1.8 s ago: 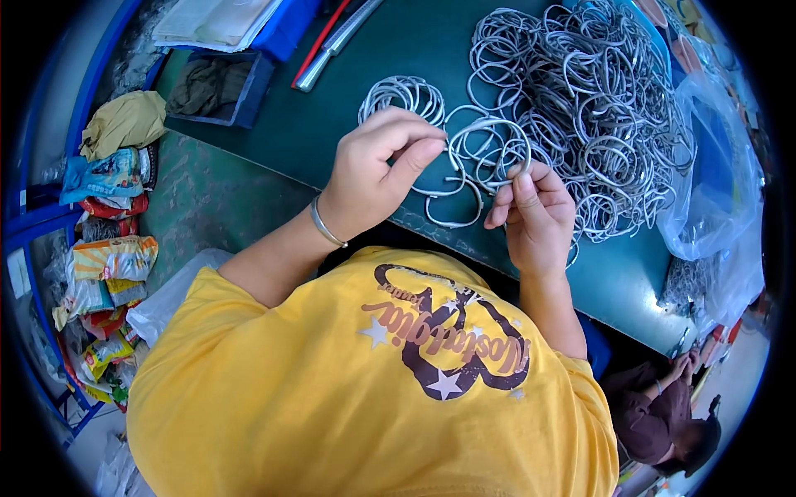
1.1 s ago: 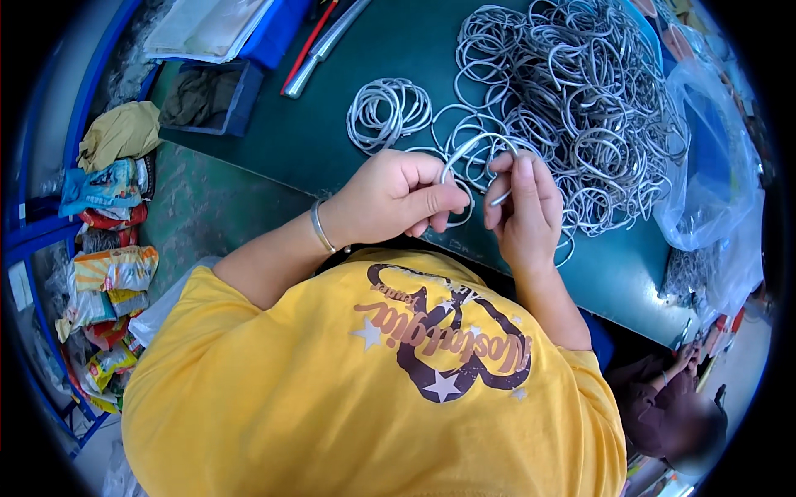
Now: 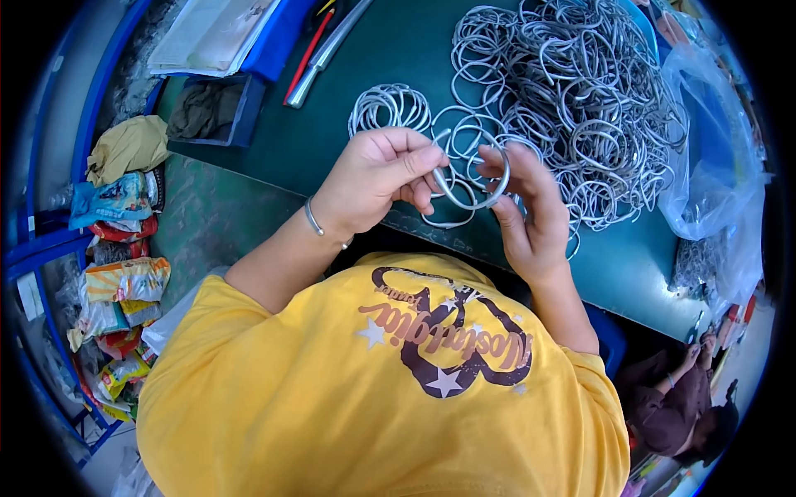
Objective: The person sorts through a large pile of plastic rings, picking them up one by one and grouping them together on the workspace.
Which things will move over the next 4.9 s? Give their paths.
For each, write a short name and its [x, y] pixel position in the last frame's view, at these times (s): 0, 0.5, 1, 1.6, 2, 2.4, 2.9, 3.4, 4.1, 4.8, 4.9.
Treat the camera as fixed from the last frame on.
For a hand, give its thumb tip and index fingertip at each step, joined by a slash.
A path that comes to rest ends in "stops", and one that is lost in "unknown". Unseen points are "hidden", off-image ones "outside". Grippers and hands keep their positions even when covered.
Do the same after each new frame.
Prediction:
silver ring: [470, 169] [501, 192] [669, 178] hidden hidden hidden hidden hidden hidden hidden hidden
silver ring: hidden hidden hidden [461, 169] [454, 183] [461, 181] [477, 169] [517, 198] hidden hidden hidden
silver ring: hidden hidden hidden hidden hidden hidden hidden hidden [358, 131] [465, 162] [470, 157]
left hand: [432, 144]/[444, 164] [436, 161]/[445, 145] [423, 161]/[432, 148] [434, 180]/[431, 160] [451, 198]/[455, 165] [442, 193]/[440, 175] [429, 181]/[432, 146] [451, 233]/[456, 221] [339, 116]/[335, 112] [433, 178]/[427, 128] [439, 182]/[441, 145]
right hand: [501, 188]/[501, 146] [536, 186]/[537, 165] [659, 157]/[667, 141] [487, 171]/[480, 166] [482, 190]/[480, 170] [498, 189]/[484, 171] [509, 201]/[526, 167] [554, 176]/[548, 157] [582, 149]/[584, 132] [482, 153]/[475, 147] [487, 157]/[480, 146]

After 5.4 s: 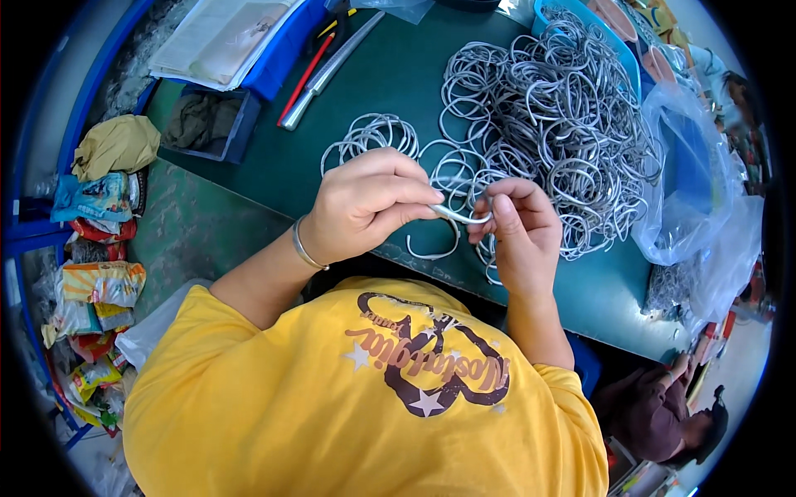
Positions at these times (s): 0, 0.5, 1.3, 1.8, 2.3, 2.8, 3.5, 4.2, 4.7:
silver ring: [461, 203] [465, 195] [686, 183] hidden hidden hidden hidden hidden hidden
silver ring: hidden hidden [349, 166] [396, 179] [439, 196] [442, 199] [690, 173] hidden hidden
left hand: [426, 209]/[433, 195] [417, 182]/[429, 154] [330, 148]/[321, 132] [366, 170]/[363, 165] [399, 174]/[409, 173] [416, 171]/[429, 168] [390, 162]/[385, 145] [381, 159]/[378, 156] [387, 160]/[385, 152]
right hand: [495, 197]/[491, 185] [486, 229]/[512, 203] [692, 188]/[698, 183] [443, 203]/[454, 179] [465, 210]/[472, 195] [492, 190]/[465, 188] [693, 197]/[698, 194] [443, 192]/[451, 158] [442, 172]/[438, 162]

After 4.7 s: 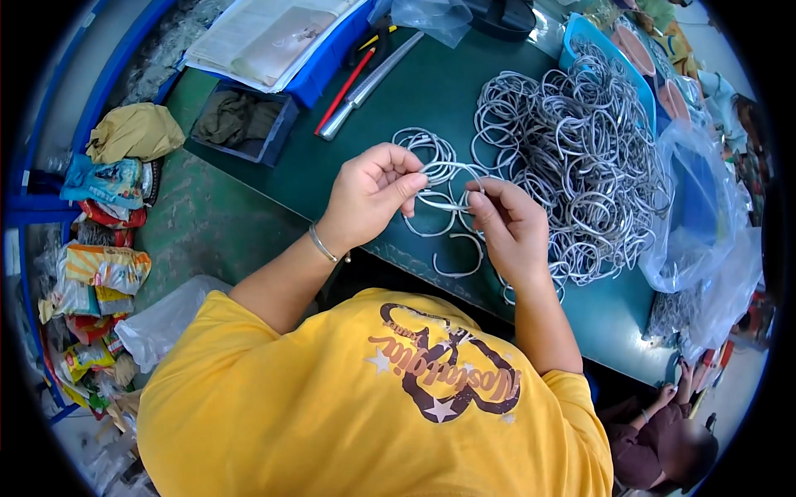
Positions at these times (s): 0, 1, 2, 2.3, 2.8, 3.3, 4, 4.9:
silver ring: [448, 186] [495, 217] [504, 213] [511, 243] [511, 270] [499, 246] [505, 239] [517, 250]
left hand: [422, 179]/[421, 171] [458, 211]/[470, 196] [460, 213]/[466, 188] [468, 233]/[470, 226] [461, 234]/[479, 216] [472, 233]/[474, 228] [473, 258]/[489, 248] [472, 234]/[483, 225]
right hand: [473, 196]/[469, 186] [520, 226]/[526, 214] [522, 233]/[518, 221] [528, 243]/[526, 234] [524, 255]/[539, 253] [509, 245]/[521, 224] [506, 272]/[510, 258] [514, 252]/[548, 250]

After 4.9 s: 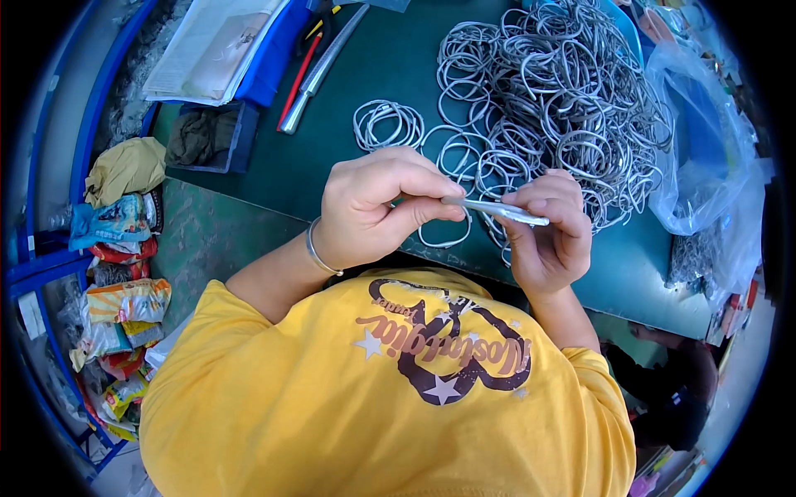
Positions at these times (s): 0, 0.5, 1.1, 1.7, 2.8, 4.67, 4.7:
silver ring: [495, 210] [492, 241] [484, 219] hidden hidden [433, 158] [435, 160]
left hand: [442, 200]/[449, 188] [440, 213]/[454, 212] [448, 189]/[459, 181] [434, 216]/[453, 194] [410, 197]/[430, 174] [395, 134]/[425, 156] [399, 135]/[430, 157]
right hand: [497, 211]/[531, 204] [498, 216]/[529, 226] [480, 194]/[496, 196] [454, 213]/[455, 194] [455, 208]/[445, 184] [447, 197]/[456, 174] [449, 199]/[458, 176]

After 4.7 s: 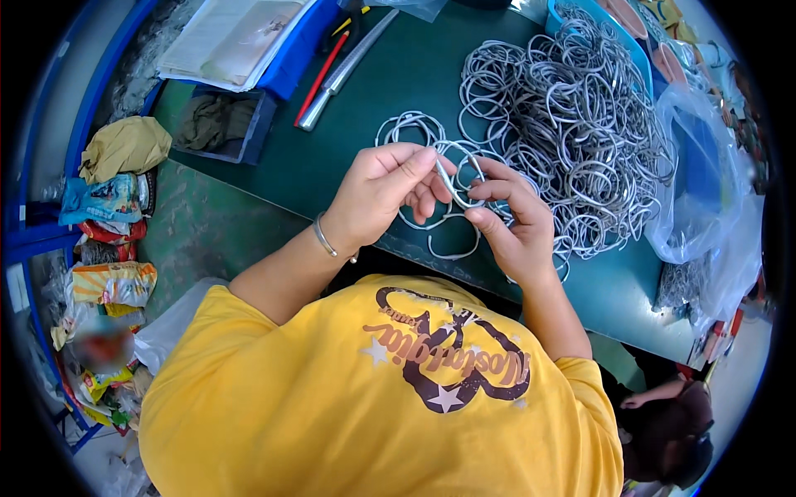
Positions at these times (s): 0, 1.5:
silver ring: [458, 175] [599, 52]
left hand: [428, 147]/[453, 172] [430, 182]/[431, 170]
right hand: [466, 214]/[476, 193] [629, 48]/[624, 48]

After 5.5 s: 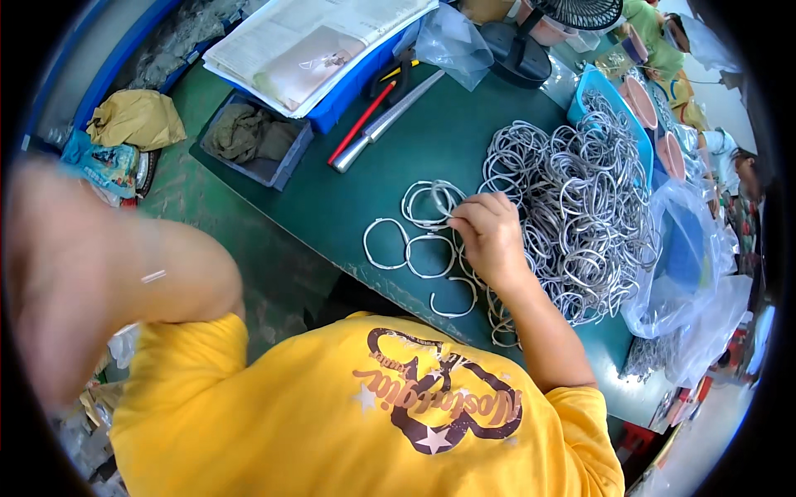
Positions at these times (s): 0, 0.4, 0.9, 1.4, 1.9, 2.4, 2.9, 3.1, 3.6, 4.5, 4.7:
silver ring: [435, 205] [468, 227] [453, 215] [534, 188] hidden hidden hidden hidden hidden hidden hidden
silver ring: hidden hidden hidden [429, 206] [429, 206] [441, 194] [486, 222] [562, 165] hidden hidden hidden
silver ring: [429, 255] [429, 255] [429, 255] [429, 255] [429, 255] [429, 255] [429, 255] [449, 246] hidden hidden hidden
tangled pile of silver rings: [570, 221] [570, 221] [570, 221] [570, 221] [570, 221] [570, 221] [570, 221] [570, 221] [548, 226] stops
left hand: [175, 42]/[152, 39] [427, 225]/[426, 215] [432, 212]/[432, 207] [422, 204]/[426, 194] [422, 228]/[424, 203] [429, 225]/[430, 218] [469, 230]/[472, 223] [449, 251]/[453, 237] [481, 177]/[494, 135] [593, 133]/[586, 133] [606, 140]/[589, 144]
right hand: [456, 223]/[458, 217] [464, 254]/[470, 243] [464, 221]/[471, 201] [563, 174]/[564, 164] [662, 161]/[661, 154] [609, 198]/[615, 196] [504, 256]/[509, 244] [564, 170]/[579, 158] [619, 152]/[622, 162] [609, 195]/[627, 163] [607, 219]/[621, 191]

